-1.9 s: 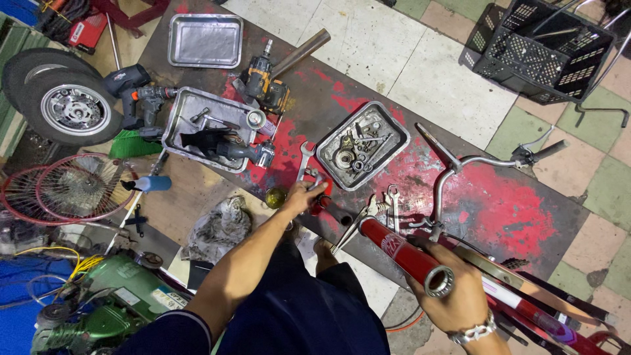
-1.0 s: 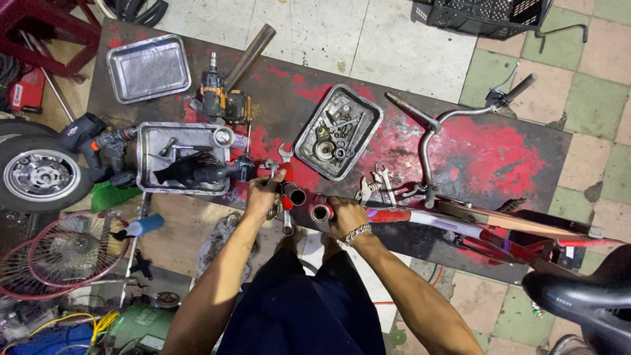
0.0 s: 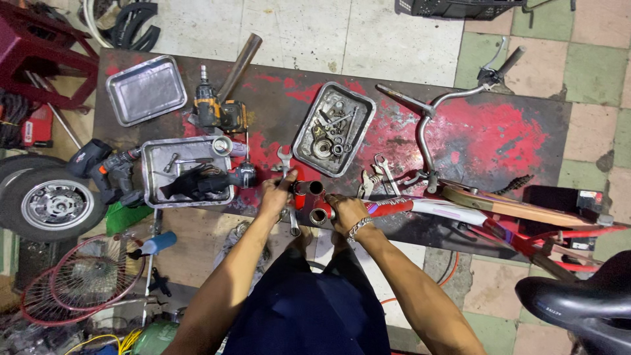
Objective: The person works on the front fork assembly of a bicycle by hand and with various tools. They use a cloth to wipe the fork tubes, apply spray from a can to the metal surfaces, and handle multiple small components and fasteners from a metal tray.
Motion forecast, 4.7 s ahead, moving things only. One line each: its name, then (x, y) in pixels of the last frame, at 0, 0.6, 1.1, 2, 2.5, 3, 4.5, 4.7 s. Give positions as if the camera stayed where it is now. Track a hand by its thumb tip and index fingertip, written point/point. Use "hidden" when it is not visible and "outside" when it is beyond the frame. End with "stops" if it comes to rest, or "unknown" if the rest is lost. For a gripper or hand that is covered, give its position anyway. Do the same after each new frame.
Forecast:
red bicycle front fork: (300, 187) (317, 140) (323, 130) (317, 123) stops
red and white bicycle frame: (449, 211) (447, 206) (452, 200) (439, 219) (424, 227) (421, 233) (446, 156) (452, 158)
left hand: (295, 173)/(291, 188) (317, 136)/(312, 141) (324, 131)/(319, 133) (297, 215)/(301, 222) (298, 217)/(298, 222) (289, 271)/(292, 272) (344, 211)/(329, 211) (333, 176)/(311, 163)
right hand: (340, 220)/(328, 196) (337, 217)/(324, 194) (329, 214)/(320, 195) (334, 243)/(325, 218) (438, 262)/(452, 261) (450, 263)/(458, 268) (480, 179)/(497, 177) (480, 183)/(504, 167)

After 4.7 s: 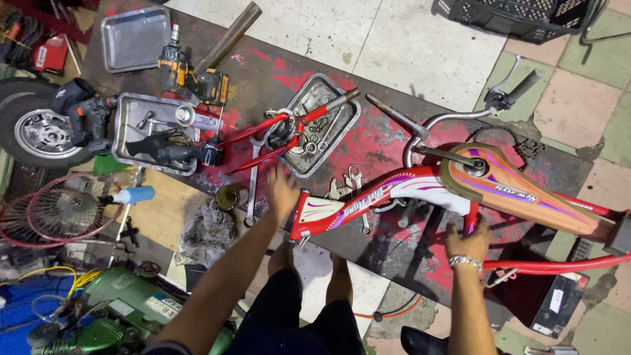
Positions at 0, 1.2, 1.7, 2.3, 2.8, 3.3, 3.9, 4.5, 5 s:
red bicycle front fork: (294, 123) (288, 186) (274, 207) (268, 210) (274, 218) (293, 255) (341, 259) (346, 246) (342, 244)
red and white bicycle frame: (431, 191) (456, 193) stops
small metal bearing ring: hidden (271, 185) (246, 214) (243, 213) (212, 179) (207, 124) (303, 167) (320, 174) (302, 175)
left hand: (301, 181)/(281, 163) (241, 206)/(252, 182) (224, 234)/(243, 192) (230, 227)/(242, 198) (224, 198)/(231, 179) (212, 139)/(217, 127) (309, 184)/(304, 159) (316, 185)/(321, 164) (310, 180)/(302, 159)
right hand: (450, 225)/(480, 215) (256, 222)/(272, 208) (237, 255)/(257, 241) (234, 257)/(256, 244) (246, 263)/(268, 251) (283, 278)/(306, 266) (345, 290)/(349, 284) (347, 284)/(347, 278) (352, 280)/(347, 272)

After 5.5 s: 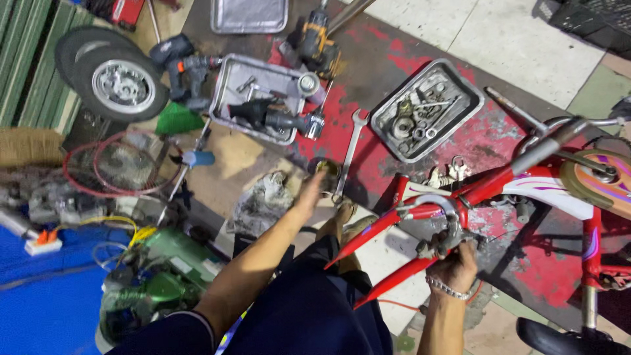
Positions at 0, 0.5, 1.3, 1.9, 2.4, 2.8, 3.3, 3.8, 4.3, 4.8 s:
red bicycle front fork: (456, 204) (335, 204) (303, 211) (308, 224) (284, 237) (280, 223) (276, 218) (280, 218) (259, 222) (232, 238)
dirty grey cloth: (262, 202) (262, 202) (291, 208) (280, 220) (298, 171) (298, 221) (302, 221) (304, 180) (292, 227) (294, 174)
left hand: (322, 172)/(328, 175) (263, 229)/(275, 230) (295, 200)/(287, 200) (248, 243)/(249, 243) (243, 274)/(238, 248) (248, 263)/(246, 240) (242, 242)/(249, 232) (249, 245)/(254, 222) (241, 245)/(239, 220) (229, 253)/(225, 226)
right hand: (459, 239)/(452, 238) (354, 224)/(351, 221) (311, 222)/(312, 212) (328, 230)/(324, 219) (304, 244)/(295, 224) (311, 236)/(299, 213) (308, 227)/(295, 206) (307, 226)/(295, 205) (282, 239)/(281, 217) (246, 263)/(251, 234)

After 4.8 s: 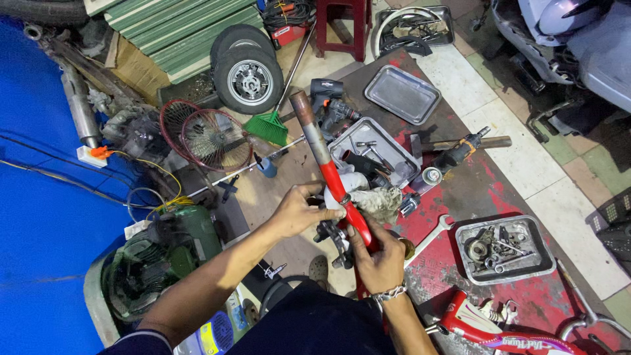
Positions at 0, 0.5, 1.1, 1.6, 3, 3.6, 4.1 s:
red bicycle front fork: (349, 207) (353, 219) (362, 192) (379, 196) (380, 188) (389, 190) (386, 188)
dirty grey cloth: (365, 200) (339, 232) (345, 212) (342, 213) (341, 217) (344, 210) (346, 227)
left hand: (340, 216)/(336, 196) (336, 227)/(342, 206) (355, 247)/(357, 217) (357, 191)/(357, 185) (376, 214)/(377, 204) (381, 209)/(382, 199) (386, 200)/(382, 184)
right hand: (351, 232)/(364, 214) (368, 240)/(366, 225) (382, 218)/(378, 211) (396, 210)/(389, 213) (395, 202)/(388, 206) (401, 203)/(395, 207) (395, 201)/(389, 203)

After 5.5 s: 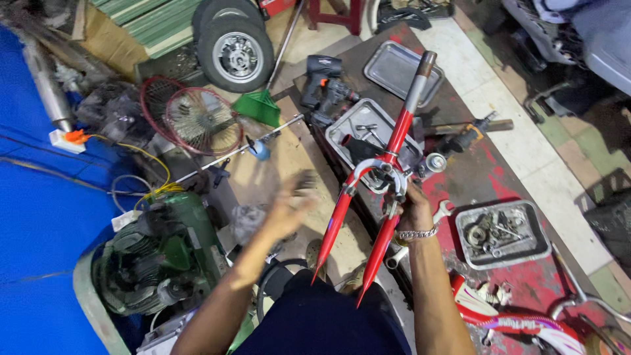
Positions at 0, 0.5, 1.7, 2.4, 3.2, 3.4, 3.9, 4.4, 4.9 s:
red bicycle front fork: (386, 163) (399, 153) (325, 170) (328, 155) (335, 144) (336, 142) (337, 144) stops
red aerosol spray can: (431, 166) (431, 166) (422, 149) (458, 174) (413, 239) (410, 240) (407, 240) (404, 225) (409, 218)
left hand: (317, 202)/(309, 177) (378, 199)/(364, 176) (306, 197)/(319, 206) (310, 181)/(319, 194) (319, 177)/(317, 182) stops
right hand: (407, 181)/(399, 187) (414, 173)/(405, 176) (401, 152)/(418, 160) (454, 176)/(479, 156) (390, 224)/(408, 192) (389, 223)/(409, 191) (388, 222)/(408, 189) (385, 210)/(407, 175) (390, 201)/(413, 168)

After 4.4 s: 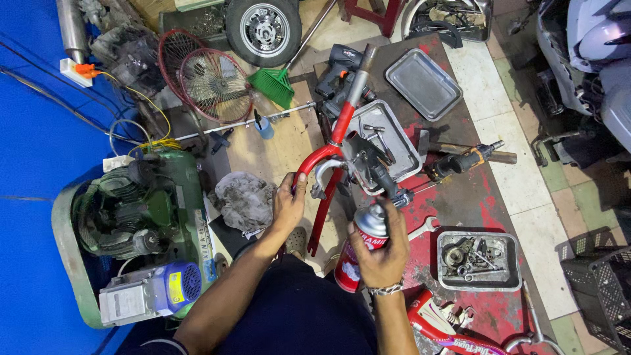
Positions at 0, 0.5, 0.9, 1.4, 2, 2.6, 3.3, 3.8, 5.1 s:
red bicycle front fork: (332, 150) (332, 153) (335, 156) (341, 159) (342, 162) (343, 163) (344, 164) (346, 160) (320, 159)
red aerosol spray can: (362, 247) (369, 242) (372, 241) (372, 252) (370, 252) (367, 250) (373, 258) (368, 261) (346, 251)
left hand: (304, 176)/(303, 183) (304, 178)/(301, 180) (306, 181)/(303, 181) (310, 184)/(301, 179) (311, 187)/(304, 179) (312, 188)/(304, 179) (316, 193)/(305, 182) (314, 197)/(311, 179) (299, 170)/(308, 185)
right hand: (352, 227)/(384, 200) (360, 219)/(392, 195) (365, 219)/(397, 195) (362, 229)/(393, 202) (357, 231)/(390, 202) (354, 229)/(385, 199) (361, 235)/(391, 204) (355, 237)/(383, 204) (335, 228)/(363, 199)

